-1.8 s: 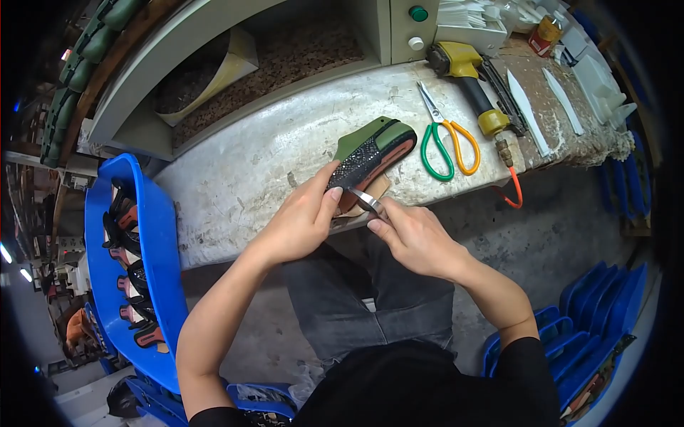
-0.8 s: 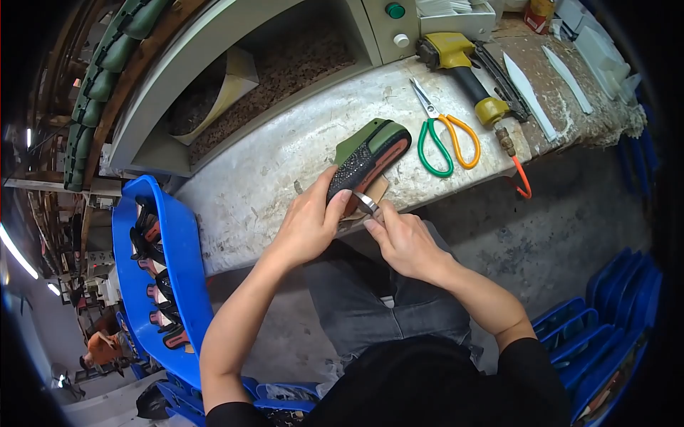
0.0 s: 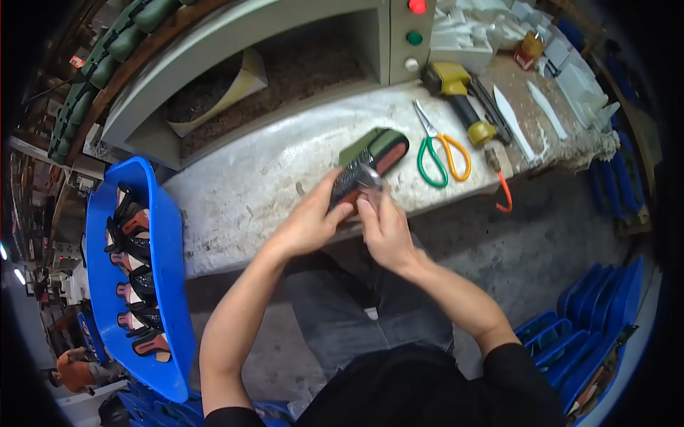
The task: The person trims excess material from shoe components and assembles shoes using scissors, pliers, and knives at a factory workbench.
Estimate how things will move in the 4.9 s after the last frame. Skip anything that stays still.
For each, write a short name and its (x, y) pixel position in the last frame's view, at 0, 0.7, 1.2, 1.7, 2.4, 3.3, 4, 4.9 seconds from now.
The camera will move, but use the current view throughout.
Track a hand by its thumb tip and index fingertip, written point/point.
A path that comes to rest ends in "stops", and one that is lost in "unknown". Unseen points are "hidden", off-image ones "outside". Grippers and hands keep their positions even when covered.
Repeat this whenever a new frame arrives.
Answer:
black sparkly shoe on green last: (361, 167) (360, 177) (362, 176) (363, 173) (350, 169) (373, 214) (335, 154) (378, 174)
metal lasting pliers: (371, 184) (369, 235) (349, 225) (389, 243) (338, 207) (452, 152) (434, 251) (421, 245)
left hand: (345, 210)/(339, 176) (331, 210)/(330, 187) (332, 204)/(330, 185) (332, 209)/(323, 187) (328, 220)/(329, 184) (312, 244)/(325, 229) (351, 164)/(348, 118) (375, 192)/(380, 165)
right hand: (365, 206)/(365, 192) (371, 244)/(366, 254) (349, 238)/(356, 232) (385, 258)/(388, 263) (354, 229)/(353, 214) (442, 171)/(439, 141) (415, 252)/(411, 238) (405, 263)/(408, 248)

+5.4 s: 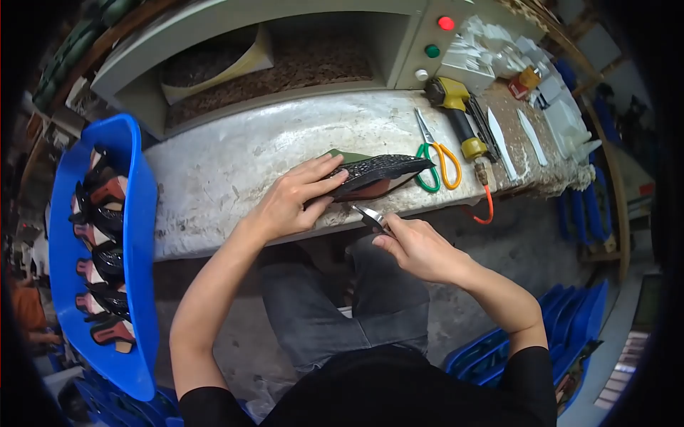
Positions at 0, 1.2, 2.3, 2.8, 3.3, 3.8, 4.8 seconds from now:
black sparkly shoe on green last: (361, 175) (359, 170) (359, 168) (377, 170) stops
metal lasting pliers: (374, 220) (384, 194) (385, 187) (406, 210) (397, 193) (401, 197) (396, 198)
left hand: (323, 201)/(345, 175) (338, 186)/(345, 152) (335, 187)/(344, 149) (380, 182)/(379, 143) (373, 186)/(377, 152) (375, 186)/(382, 151) (383, 180)/(378, 160)
right hand: (380, 241)/(389, 234) (393, 213)/(392, 196) (366, 199)/(367, 185) (401, 219)/(389, 220) (389, 214)/(380, 216) (400, 219)/(404, 214) (397, 217)/(403, 213)

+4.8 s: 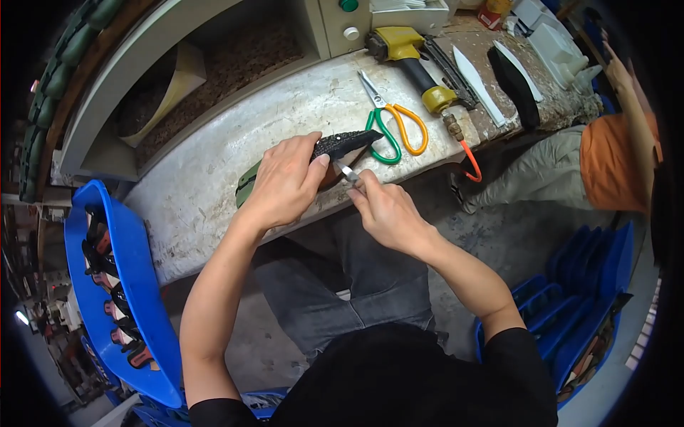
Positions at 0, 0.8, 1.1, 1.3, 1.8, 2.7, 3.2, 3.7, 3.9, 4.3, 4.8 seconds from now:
black sparkly shoe on green last: (323, 152) (323, 153) (320, 161) (320, 159) (321, 153) (320, 150) (323, 154) (312, 161) (312, 158) (313, 154) (321, 156)
metal lasting pliers: (351, 176) (350, 179) (355, 163) (384, 175) (331, 198) (331, 186) (392, 192) (367, 156) (370, 149) (362, 143) (383, 140)
left hand: (323, 163)/(318, 140) (329, 167)/(319, 142) (328, 179)/(322, 143) (322, 183)/(319, 141) (310, 163)/(314, 140) (320, 160)/(317, 133) (313, 175)/(314, 131) (310, 175)/(318, 133) (309, 162)/(317, 120) (308, 169)/(314, 128) (316, 169)/(316, 133)
right hand: (355, 197)/(364, 190) (349, 199)/(355, 195) (347, 189)/(353, 184) (358, 184)/(361, 182) (324, 208)/(321, 217) (324, 199)/(323, 207) (368, 213)/(371, 197) (336, 176)/(339, 170) (327, 166)/(330, 162) (348, 161)/(347, 168) (372, 143)/(364, 148)

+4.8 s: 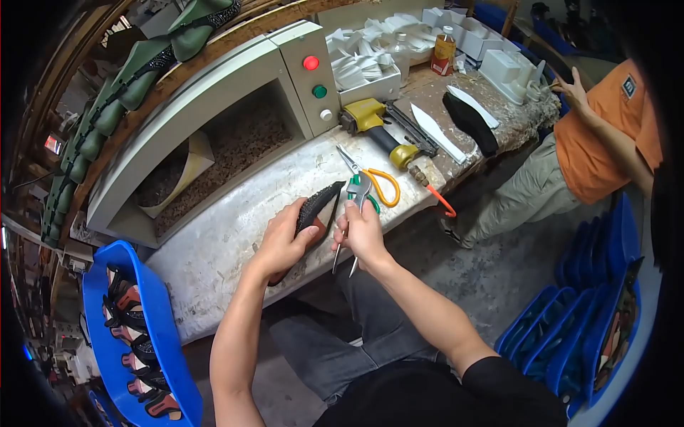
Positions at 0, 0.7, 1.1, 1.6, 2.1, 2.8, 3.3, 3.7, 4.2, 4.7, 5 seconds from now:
black sparkly shoe on green last: (312, 220) (309, 221) (303, 228) (267, 334) (292, 380) (305, 408) (312, 416) (318, 411) (295, 361) (288, 365) (336, 340)
metal lasting pliers: (358, 199) (361, 199) (354, 199) (319, 199) stops
green and orange scissors: (366, 177) (366, 177) (366, 177) (360, 175) (401, 248) (391, 366) (402, 367) (427, 341) (403, 331) (379, 334) (410, 353)
left hand: (310, 231)/(305, 202) (312, 232)/(303, 203) (311, 250)/(302, 218) (257, 351)/(260, 314) (261, 398)/(299, 348) (266, 423)/(317, 396) (281, 425)/(326, 408) (284, 417)/(331, 404) (321, 382)/(295, 317) (330, 363)/(282, 311) (345, 354)/(327, 303)
right hand: (350, 203)/(345, 208) (343, 208)/(340, 214) (347, 220)/(349, 192) (361, 196)/(360, 183) (394, 277)/(391, 238) (416, 357)/(375, 353) (428, 356)/(397, 358) (447, 336)/(419, 340) (423, 328)/(395, 319) (392, 338)/(371, 325) (388, 349)/(387, 331)

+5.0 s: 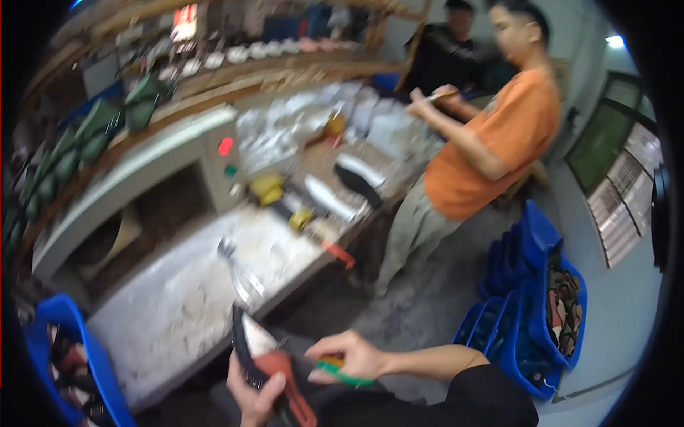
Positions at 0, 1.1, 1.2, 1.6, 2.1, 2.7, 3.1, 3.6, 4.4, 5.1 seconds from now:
black sparkly shoe on green last: (267, 363) (256, 371) (253, 371) (250, 364) (253, 368) (167, 77) (191, 71) (118, 104) stops
metal lasting pliers: (237, 267) (237, 267) (237, 267) (237, 267) (237, 267) (237, 267) (237, 267) (226, 243) stops
green and orange scissors: (337, 369) (265, 245) (259, 245) (265, 246) stops
left hand: (280, 378)/(254, 341) (276, 396)/(243, 352) (269, 393)/(237, 349) (275, 390)/(246, 347) (274, 393)/(242, 355) (158, 90)/(155, 84) (198, 79)/(181, 78) (149, 407)/(135, 393) unknown
right hand: (317, 371)/(310, 356) (278, 256)/(268, 240) (264, 255)/(260, 244) (242, 329)/(228, 323) (247, 336)/(231, 330) (239, 304)/(223, 291) (242, 329)/(230, 323) (226, 262)/(230, 246) (232, 254)/(235, 239) (231, 256)/(233, 240)

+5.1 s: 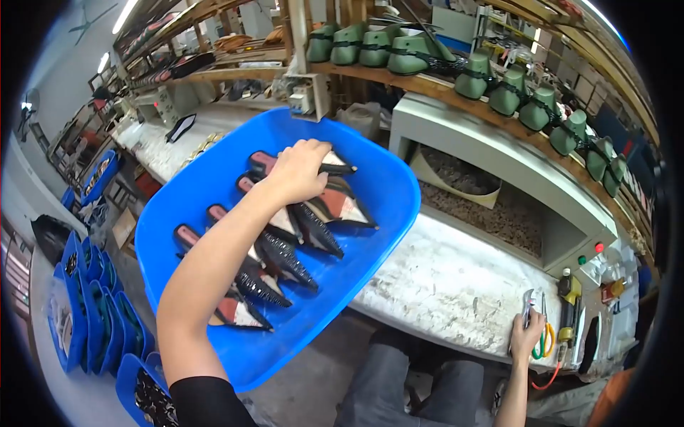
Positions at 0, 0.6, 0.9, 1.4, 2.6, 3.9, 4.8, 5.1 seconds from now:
metal lasting pliers: (528, 310) (526, 309) (529, 306) (520, 348) (535, 352) (490, 361) (492, 369) (496, 352)
black sparkly shoe on green last: (276, 169) (281, 177) (237, 149) (443, 316) (491, 329) (487, 337) (484, 335) (490, 333)
left hand: (320, 172)/(326, 146) (291, 196)/(289, 163) (229, 137)/(221, 134) (451, 262)/(451, 207) (477, 337)/(462, 307) (485, 350)/(509, 340) (492, 351)/(503, 323) (486, 352)/(507, 327)
right hand: (522, 315)/(532, 307) (518, 317)/(527, 309) (519, 316)/(528, 307) (528, 343)/(524, 333) (517, 351)/(536, 341) (486, 372)/(492, 366) (483, 378)/(486, 373) (487, 359)/(493, 354)

